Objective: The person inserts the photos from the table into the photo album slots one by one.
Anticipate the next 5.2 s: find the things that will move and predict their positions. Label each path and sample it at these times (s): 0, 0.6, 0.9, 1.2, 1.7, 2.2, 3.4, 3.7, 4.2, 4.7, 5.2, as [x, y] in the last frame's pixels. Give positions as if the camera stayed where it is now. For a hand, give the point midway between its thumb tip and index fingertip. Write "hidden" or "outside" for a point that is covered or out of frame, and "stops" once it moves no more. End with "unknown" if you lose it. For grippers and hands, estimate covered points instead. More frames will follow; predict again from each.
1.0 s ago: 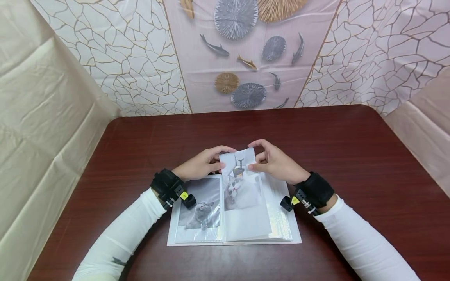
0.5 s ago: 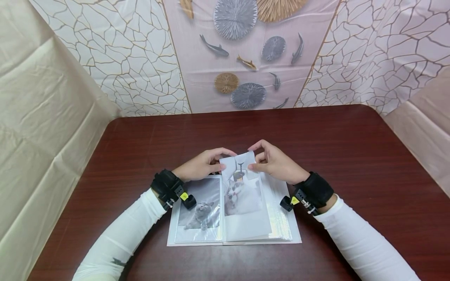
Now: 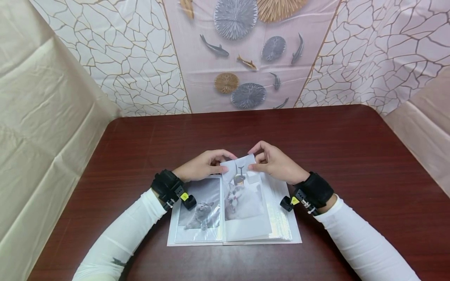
photo of a white cat and stool: [242, 188] [243, 193] [243, 195] [243, 197] [245, 203] [246, 204] [252, 207] stops
white photo album: [232, 210] [232, 210] [232, 210] [232, 210] [232, 210] [232, 210] [232, 210] [232, 210] [232, 209] [238, 209] [247, 209]
left hand: [237, 165] [237, 167] [237, 168] [238, 170] [237, 173] [229, 171] [199, 176] [197, 177] [196, 171] [204, 162] [218, 164]
right hand: [254, 161] [254, 164] [254, 164] [254, 166] [252, 167] [253, 168] [259, 181] stops

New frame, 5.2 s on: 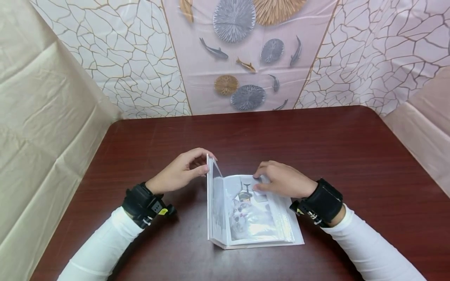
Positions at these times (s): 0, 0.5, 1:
white photo album: [246, 209] [253, 209] [256, 209]
left hand: [218, 165] [231, 173] [238, 177]

